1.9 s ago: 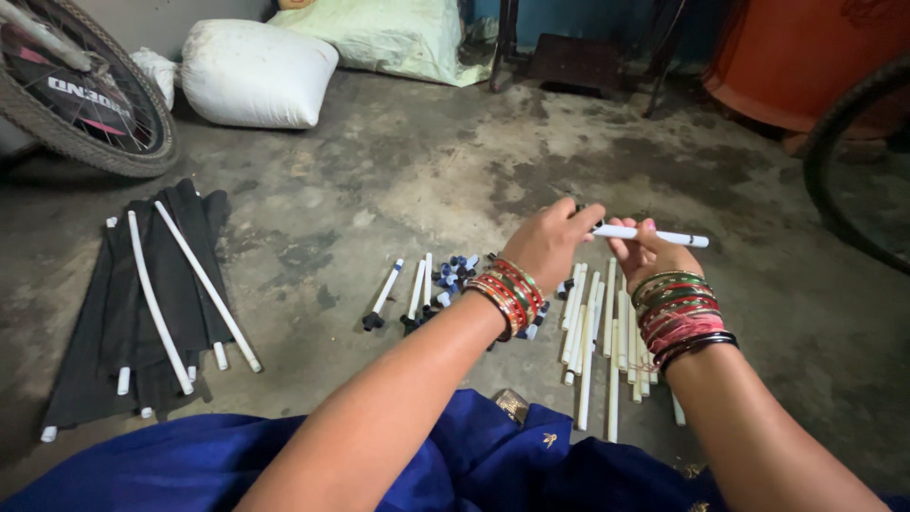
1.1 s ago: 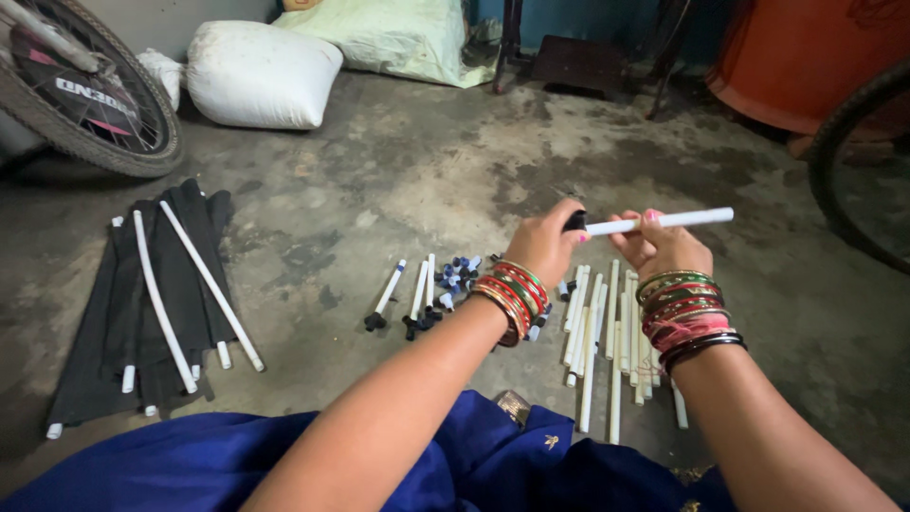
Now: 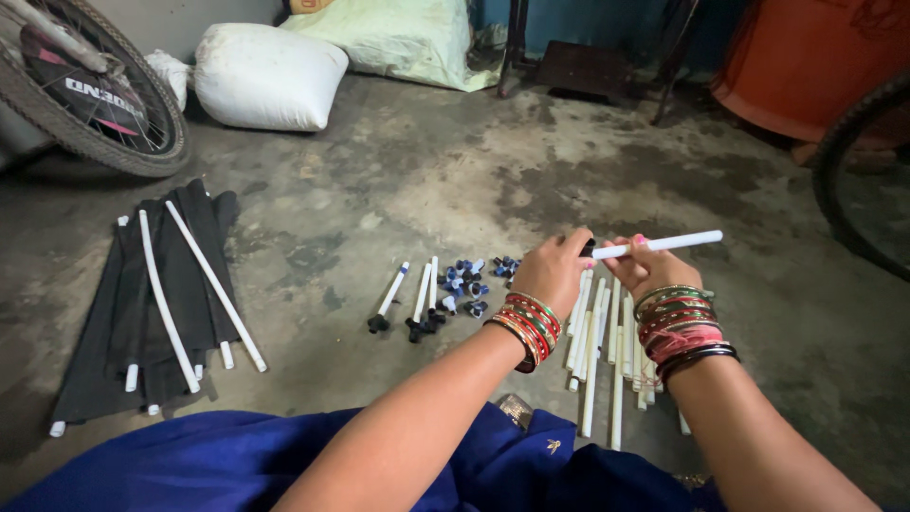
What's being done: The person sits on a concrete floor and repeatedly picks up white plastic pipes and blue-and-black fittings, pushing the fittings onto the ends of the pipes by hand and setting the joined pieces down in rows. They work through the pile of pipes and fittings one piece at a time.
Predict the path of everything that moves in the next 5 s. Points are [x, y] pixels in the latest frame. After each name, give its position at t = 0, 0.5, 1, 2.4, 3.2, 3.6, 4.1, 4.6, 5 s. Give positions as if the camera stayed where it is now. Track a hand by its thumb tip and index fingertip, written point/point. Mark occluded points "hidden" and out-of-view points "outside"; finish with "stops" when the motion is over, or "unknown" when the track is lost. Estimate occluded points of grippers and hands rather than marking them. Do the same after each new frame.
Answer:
white pipe with a small black mark: [654, 245] [628, 245] [423, 258] [401, 285] stops
black pipe fitting: [586, 247] [558, 255] [405, 282] [387, 322] stops
white pipe with black end fitting: [434, 286] [434, 286] [434, 286] [434, 286] [434, 286] [422, 277] [470, 235] [564, 219] [582, 225]
blue-and-black pipe fitting: [498, 339] [498, 339] [498, 339] [497, 320] [537, 287] [547, 273] [572, 267] [647, 233] [683, 231]
left hand: [589, 259]/[586, 240] [566, 260]/[560, 243] [413, 284]/[406, 282] [490, 339]/[500, 336] [450, 312]/[446, 295] [448, 307]/[435, 289] [496, 261]/[480, 269] [548, 251]/[538, 249] [575, 235]/[564, 233]
right hand: [641, 242]/[633, 243] [625, 237]/[610, 244] [549, 278]/[543, 283] [544, 300]/[538, 307] [552, 293]/[549, 279] [558, 276]/[558, 271] [590, 264]/[583, 266] [666, 218]/[648, 230] [704, 216]/[684, 231]

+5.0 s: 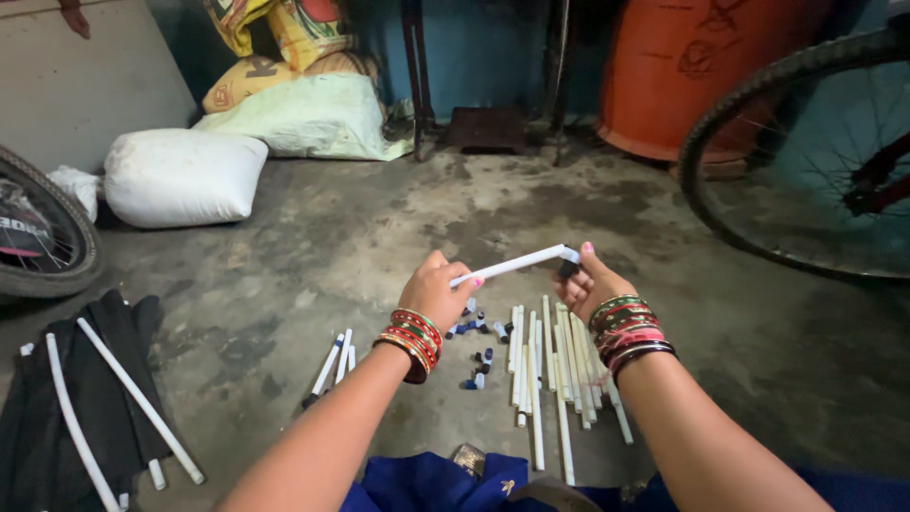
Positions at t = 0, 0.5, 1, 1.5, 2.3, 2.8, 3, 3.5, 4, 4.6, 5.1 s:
white pipe with black end fitting: [500, 267] [499, 282] [501, 291] [499, 284] [499, 297] [500, 296] [503, 297] [483, 299] [496, 294] [491, 300] [484, 290]
blue-and-black pipe fitting: [569, 260] [556, 262] [556, 278] [558, 273] [555, 285] [552, 272] [559, 277] [541, 293] [557, 286] [553, 284] [534, 279]
left hand: [479, 280]/[471, 280] [471, 295]/[464, 298] [478, 301]/[469, 300] [479, 294]/[467, 296] [478, 308]/[461, 306] [476, 308]/[466, 313] [486, 307]/[469, 308] [459, 308]/[449, 311] [480, 304]/[465, 304] [471, 318]/[462, 305] [492, 294]/[481, 293]
right hand: [588, 244]/[576, 259] [571, 254]/[568, 253] [564, 268]/[562, 273] [559, 262]/[560, 274] [566, 276]/[558, 286] [565, 270]/[557, 264] [567, 267]/[561, 276] [538, 286]/[541, 268] [559, 277]/[551, 279] [544, 274]/[538, 274] [529, 270]/[524, 270]

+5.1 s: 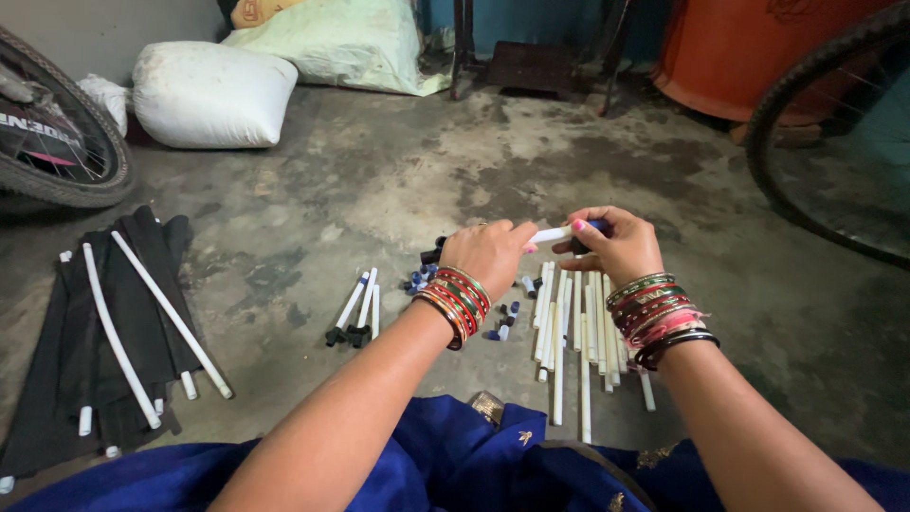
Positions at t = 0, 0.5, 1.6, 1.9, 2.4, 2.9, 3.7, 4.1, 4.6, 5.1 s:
white pipe with black end fitting: [529, 239] [508, 248] [398, 320] stops
white pipe with black end fitting: [375, 314] [375, 314] [375, 314] [375, 314] [393, 278] [486, 244] [547, 226] [514, 237] [475, 275] [475, 286]
blue-and-black pipe fitting: [586, 232] [561, 244] [400, 292] stops
blue-and-grey pipe fitting: [498, 333] [498, 333] [498, 333] [498, 333] [506, 329] [544, 252] [601, 210] [572, 234] [512, 331] [511, 330]
left hand: [536, 244]/[524, 242] [511, 253]/[511, 248] [391, 304]/[386, 295] [379, 311]/[375, 301] [386, 299]/[378, 289] [469, 259]/[466, 246] [524, 238]/[530, 229] [489, 252]/[492, 250] [457, 281]/[454, 284] [453, 289]/[450, 290]
right hand: [579, 222]/[573, 222] [573, 227]/[573, 216] [505, 332]/[500, 310] [505, 338]/[503, 323] [504, 327]/[503, 316] [554, 253]/[548, 255] [621, 211]/[612, 216] [589, 230]/[583, 241] [523, 328]/[517, 331] [530, 308]/[514, 292]

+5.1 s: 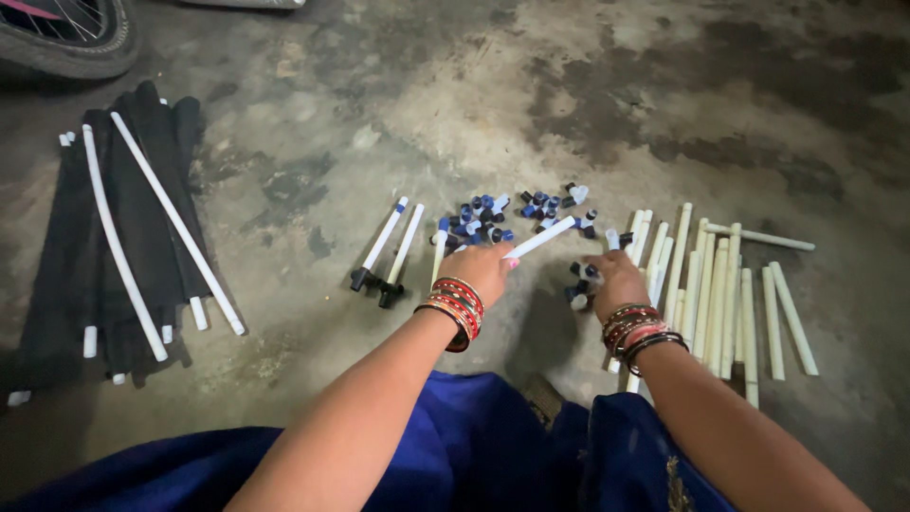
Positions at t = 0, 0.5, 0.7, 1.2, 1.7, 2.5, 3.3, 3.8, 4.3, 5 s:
white pipe with black end fitting: [535, 242] [553, 239] [586, 229] [654, 233] [684, 238] [668, 244] [682, 252] [673, 259] [693, 225] outside
blue-and-black pipe fitting: [586, 272] [619, 217] [642, 200] [720, 184] [749, 189] [728, 217] [730, 199] [724, 228] [755, 163] outside
left hand: [512, 259]/[507, 258] [530, 256]/[523, 257] [558, 248]/[554, 247] [617, 266]/[616, 260] [641, 267]/[635, 258] [630, 262]/[619, 249] [646, 283]/[635, 264] [628, 280]/[628, 263] [654, 250]/[658, 237] outside
right hand: [605, 284]/[588, 261] [633, 220]/[626, 227] [654, 206]/[648, 217] [743, 203]/[742, 200] [785, 216]/[799, 187] [763, 230]/[748, 226] [789, 192]/[762, 248] [770, 234]/[756, 220] [827, 179]/[804, 149] outside

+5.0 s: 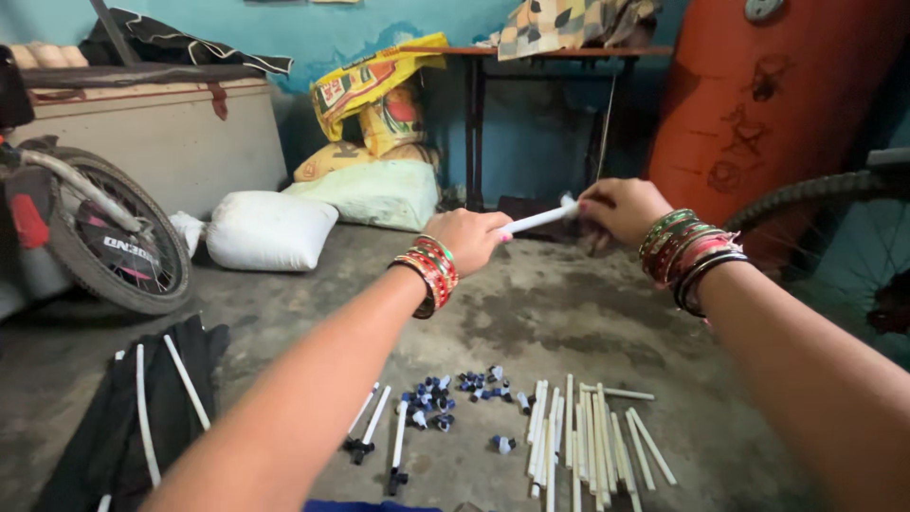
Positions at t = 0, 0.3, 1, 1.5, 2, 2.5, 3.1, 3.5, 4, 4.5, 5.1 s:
white pipe with black end fitting: [526, 222] [517, 216] [468, 243] [454, 268] [442, 266] [450, 266] [449, 279] [446, 290] [401, 301] [372, 353] [384, 374]
blue-and-black pipe fitting: [572, 208] [566, 204] [510, 234] [508, 274] [491, 258] [496, 256] [499, 290] [495, 301] [437, 292] [385, 355] [407, 381]
left hand: [508, 231]/[510, 228] [497, 227]/[497, 216] [451, 254]/[451, 248] [440, 278]/[441, 275] [429, 280]/[433, 273] [436, 281]/[440, 274] [431, 294]/[436, 282] [427, 301]/[431, 296] [388, 324]/[393, 314] [373, 386]/[378, 359] [378, 401]/[379, 398]
right hand: [584, 203]/[582, 211] [571, 177]/[584, 221] [512, 231]/[513, 240] [497, 250]/[495, 254] [487, 248]/[478, 246] [493, 248]/[490, 245] [493, 263]/[500, 279] [490, 274]/[493, 286] [482, 305]/[483, 302] [460, 352]/[462, 354] [465, 376]/[465, 378]

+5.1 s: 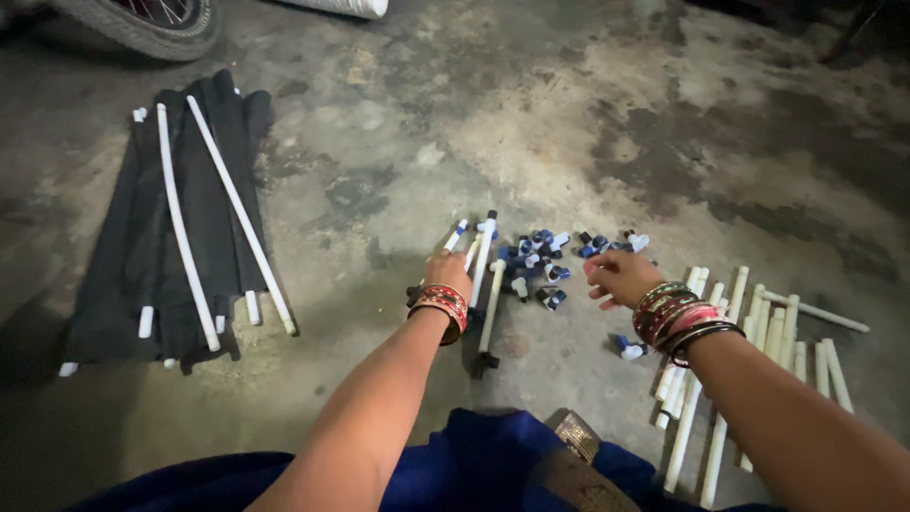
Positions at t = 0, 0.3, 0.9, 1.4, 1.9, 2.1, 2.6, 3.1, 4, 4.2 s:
white pipe with a small black mark: [471, 256] [471, 256] [445, 243] [472, 233] [495, 233] [539, 239] [649, 233] [681, 240] [670, 253] [647, 265]
blue-and-black pipe fitting: [555, 272] [555, 272] [555, 272] [545, 267] [571, 244] [610, 219] [683, 186] [705, 192] [705, 232] [682, 250]
left hand: [461, 267]/[463, 262] [458, 269]/[455, 265] [447, 272]/[432, 250] [467, 266]/[460, 241] [486, 261]/[484, 234] [530, 257]/[532, 232] [630, 271]/[642, 236] [681, 294]/[684, 253] [631, 278]/[653, 273] [615, 281]/[639, 272]
right hand: [590, 272]/[587, 268] [617, 304]/[616, 296] [590, 308]/[593, 284] [558, 292]/[544, 256] [581, 257]/[581, 244] [635, 222]/[634, 207] [711, 220]/[718, 187] [774, 226]/[786, 197] [777, 261]/[767, 240] [742, 275]/[729, 257]

